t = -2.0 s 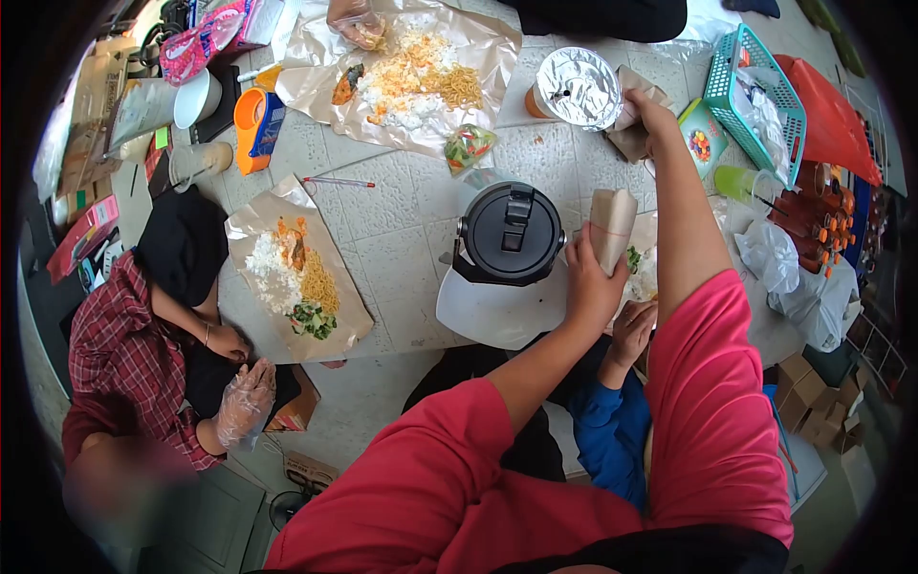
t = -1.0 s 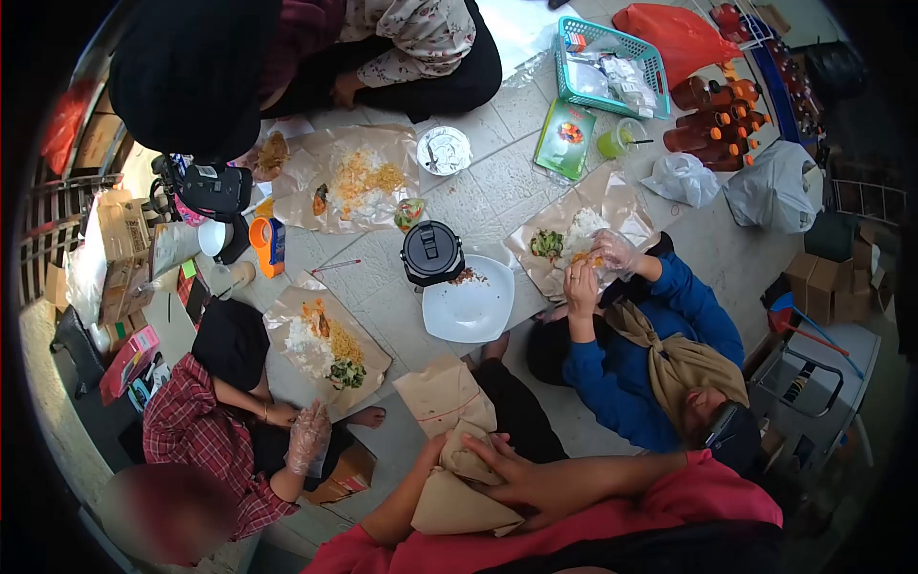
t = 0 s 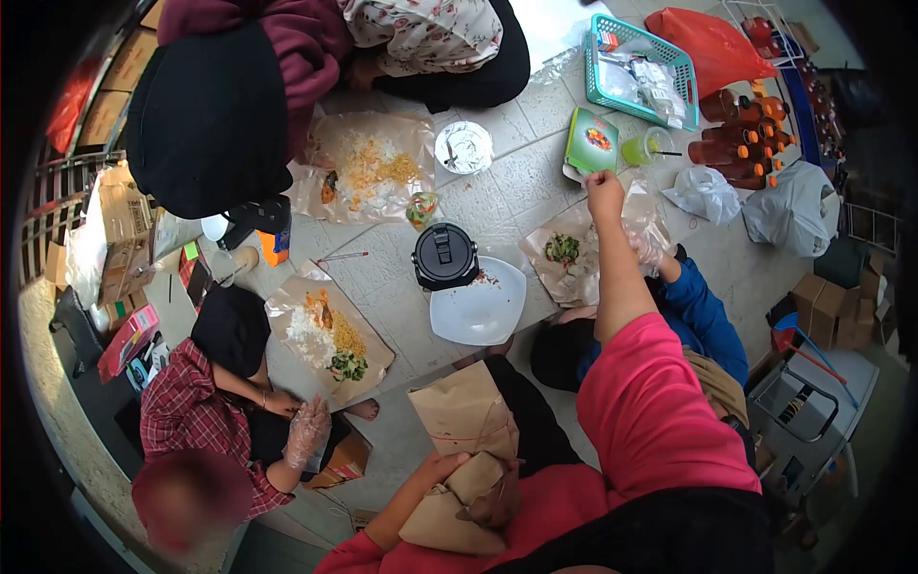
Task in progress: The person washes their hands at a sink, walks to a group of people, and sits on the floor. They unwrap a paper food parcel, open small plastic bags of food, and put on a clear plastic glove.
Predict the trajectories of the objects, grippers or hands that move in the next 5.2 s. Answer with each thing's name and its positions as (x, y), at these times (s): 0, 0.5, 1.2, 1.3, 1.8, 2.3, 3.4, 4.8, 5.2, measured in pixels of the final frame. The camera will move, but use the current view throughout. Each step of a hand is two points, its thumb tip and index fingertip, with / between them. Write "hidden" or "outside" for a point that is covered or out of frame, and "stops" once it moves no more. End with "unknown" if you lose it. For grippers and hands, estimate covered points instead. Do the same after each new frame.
brown paper food parcel: (463, 412) (459, 494) outside outside hidden outside outside (640, 530) (635, 514)
brown paper parcel of rice: (448, 524) outside outside outside outside outside outside (626, 537) (620, 521)
brown paper food parcel: (485, 486) outside outside outside outside outside outside (623, 533) (620, 512)
clear plastic glove: (577, 175) (620, 179) (767, 147) (837, 254) outside outside hidden (612, 534) (608, 515)
green packet of gloves: (591, 143) (563, 187) (545, 118) (545, 118) (545, 118) (545, 118) hidden hidden hidden
left hand: (465, 456)/(476, 438) (455, 548)/(475, 508) outside outside outside outside outside (635, 531)/(632, 531) (630, 520)/(626, 515)
right hand: (586, 181)/(593, 173) (641, 159)/(633, 151) (817, 185)/(802, 159) (844, 325)/(838, 304) outside outside outside (624, 534)/(621, 530) (620, 512)/(618, 509)

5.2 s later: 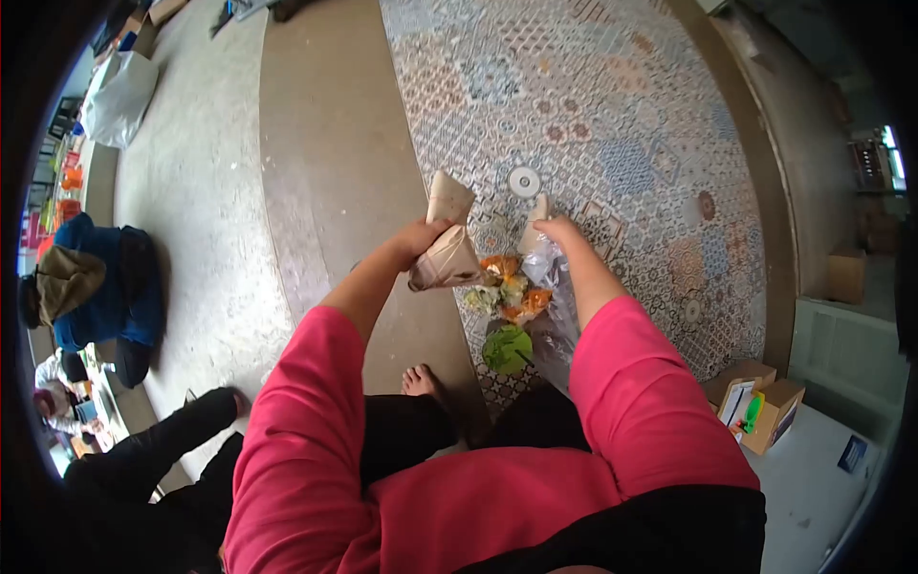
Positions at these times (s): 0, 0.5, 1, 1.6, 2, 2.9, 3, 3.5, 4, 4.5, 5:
brown paper food parcel: (449, 198) (497, 210) stops
brown paper parcel of rice: (446, 261) (494, 259) (492, 249) stops
clear plastic glove: (542, 260) (633, 337) (628, 339) (622, 342) (619, 343) (622, 274) (623, 254) (620, 324) (611, 398) (596, 467) (629, 456)
clear plastic carrier bag: (555, 327) (555, 327) (555, 327) (555, 327) (555, 327) (577, 281) (584, 259) (611, 303) (627, 265) stops
left hand: (456, 220)/(456, 229) (497, 231)/(474, 211) (398, 260)/(388, 240) (411, 321)/(409, 293) (354, 482)/(332, 467) (502, 556)/(489, 548) (501, 548)/(490, 544) (502, 542)/(492, 540) (546, 549)/(538, 544) (433, 418)/(426, 402) (349, 465)/(328, 458)
right hand: (533, 223)/(545, 222) (627, 304)/(644, 293) (613, 328)/(633, 321) (617, 332)/(632, 324) (606, 330)/(620, 311) (621, 278)/(620, 268) (626, 258)/(625, 250) (627, 374)/(629, 356) (571, 477)/(564, 474) (571, 470)/(558, 462) (619, 432)/(611, 423)

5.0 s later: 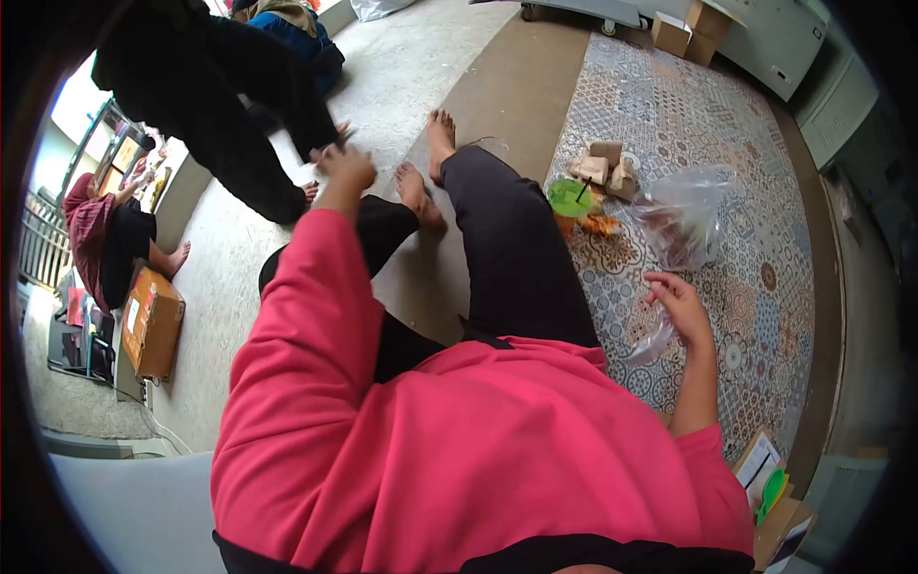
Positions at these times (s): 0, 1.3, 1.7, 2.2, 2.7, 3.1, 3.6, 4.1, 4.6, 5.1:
brown paper parcel of rice: (590, 168) (590, 168) (590, 168) (590, 168) (595, 166) (532, 123) (438, 135) (455, 169) (472, 180) (472, 190)
clear plastic glove: (653, 342) (499, 198) (475, 186) (417, 301) (375, 308) (440, 271) stops
left hand: (383, 169)/(373, 161) (414, 176)/(428, 175) (421, 169)/(426, 167) (389, 261)/(399, 250) (363, 291)/(360, 272) (409, 148)/(468, 139) (436, 152)/(415, 119) (455, 189)/(451, 157) (462, 198)/(470, 168) (457, 185)/(464, 192)
right hand: (652, 284)/(644, 276) (509, 162)/(519, 137) (422, 207)/(439, 176) (603, 154)/(602, 141) (608, 166)/(610, 161) (554, 121)/(550, 124) (461, 148)/(459, 148) (470, 160)/(473, 159) (505, 154)/(509, 155) (639, 199)/(645, 201)

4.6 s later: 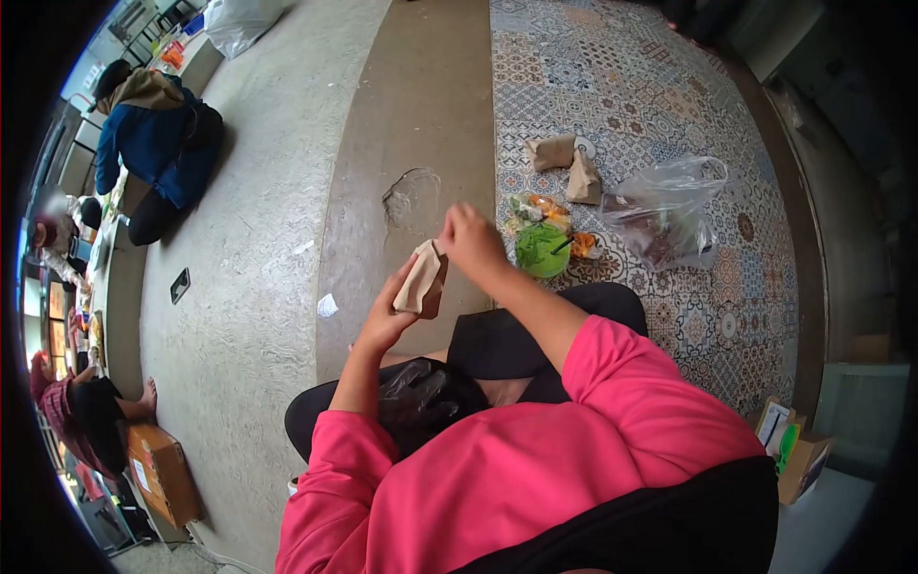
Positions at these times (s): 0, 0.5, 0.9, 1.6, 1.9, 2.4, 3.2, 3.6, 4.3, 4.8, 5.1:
brown paper parcel of rice: (422, 280) (418, 262) (438, 285) (420, 274) (427, 270) (408, 264) (383, 270) (408, 272) stops
clear plastic glove: (420, 397) (420, 397) (420, 397) (420, 397) (420, 397) (420, 397) (420, 397) (420, 397) (396, 370) (444, 369) (486, 376)
left hand: (419, 312)/(413, 260) (399, 265)/(408, 263) (423, 271)/(427, 264) (386, 281)/(387, 277) (404, 267)/(391, 268) (379, 272)/(374, 257) (375, 285)/(364, 269) (392, 324)/(364, 270) (315, 250)/(315, 238) (423, 420)/(401, 381) (474, 440)/(474, 416)
right hand: (450, 228)/(455, 228) (616, 216)/(622, 216) (458, 273)/(453, 247) (441, 260)/(436, 256) (438, 238)/(434, 231) (432, 266)/(440, 246) (425, 258)/(410, 249) (472, 261)/(456, 237) (402, 385)/(399, 353) (469, 376)/(458, 362) (555, 318)/(554, 293)

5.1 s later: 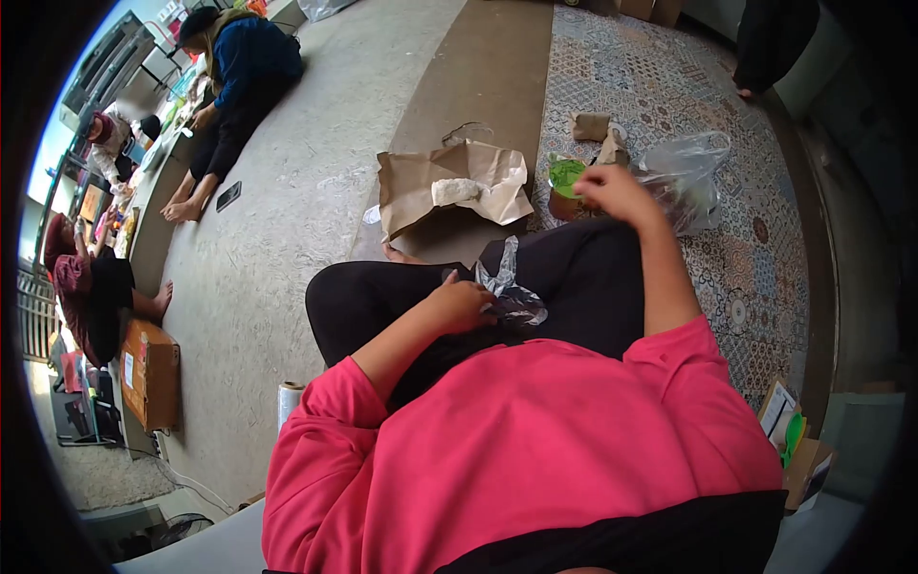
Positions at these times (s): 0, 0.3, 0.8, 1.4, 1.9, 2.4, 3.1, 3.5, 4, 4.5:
clear plastic glove: (506, 291) (492, 274) stops
drink cup with green lid and straw: (568, 185) (568, 185) (553, 160) (518, 120) stops
small bag of orange curry: (605, 200) (605, 200) (605, 200) (605, 200) (605, 200) (607, 197) (492, 175) (487, 180) (480, 172) (458, 157)
small bag of orange curry: (580, 166) (580, 166) (580, 166) (580, 166) (580, 166) (580, 166) (580, 166) (576, 163) (570, 118) (517, 125)
left hand: (488, 324)/(492, 304) (467, 213)/(461, 183) (457, 256)/(471, 234) (468, 266)/(480, 247) (480, 248)/(485, 243) (457, 197)/(460, 182) (488, 180)/(490, 177) (485, 180)/(484, 179) (478, 170)/(478, 169) (456, 157)/(449, 154)
right hand: (577, 201)/(578, 188) (601, 207)/(602, 160) (554, 174)/(550, 131) (523, 128)/(532, 98) (613, 196)/(616, 193) (610, 204)/(613, 194) (555, 133)/(553, 129) (578, 170)/(577, 157) (580, 113)/(565, 112) (532, 122)/(515, 120)

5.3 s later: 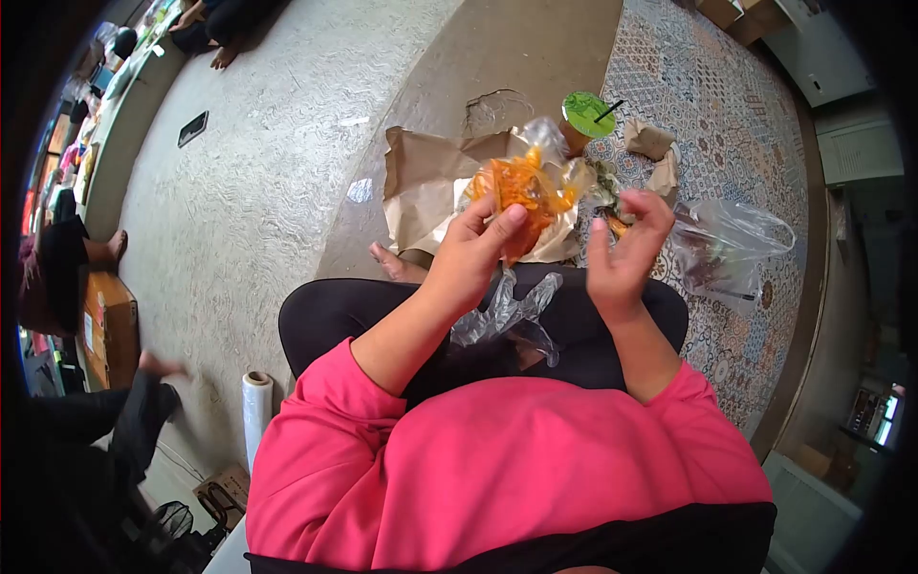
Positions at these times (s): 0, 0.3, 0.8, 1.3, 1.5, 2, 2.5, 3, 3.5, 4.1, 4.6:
small bag of orange curry: (505, 187) (502, 197) (654, 211) (788, 268) (782, 271) (544, 285) (476, 329) (679, 222) stops
small bag of orange curry: (528, 222) (525, 225) (504, 190) (472, 172) (479, 173) (463, 184) (516, 220) (663, 221) (667, 222) (667, 222) hidden
small bag of orange curry: (618, 227) (618, 227) (618, 227) (618, 227) (618, 227) (618, 227) (618, 227) (618, 227) (617, 226) (581, 256) (598, 210)
left hand: (514, 207)/(532, 200) (494, 199)/(526, 186) (462, 181)/(508, 159) (435, 166)/(469, 159) (446, 166)/(473, 153) (482, 179)/(486, 162) (535, 233)/(537, 207) (539, 299)/(540, 259) (540, 283)/(544, 247) (565, 259)/(563, 233) (541, 241)/(541, 219)
right hand: (592, 228)/(609, 210) (559, 223)/(558, 204) (608, 183)/(588, 175) (704, 210)/(674, 199) (727, 219)/(696, 217) (620, 181)/(584, 170) (567, 207)/(550, 196) (667, 200)/(664, 204) (616, 244)/(631, 240) (602, 254)/(589, 248) (620, 228)/(614, 206)

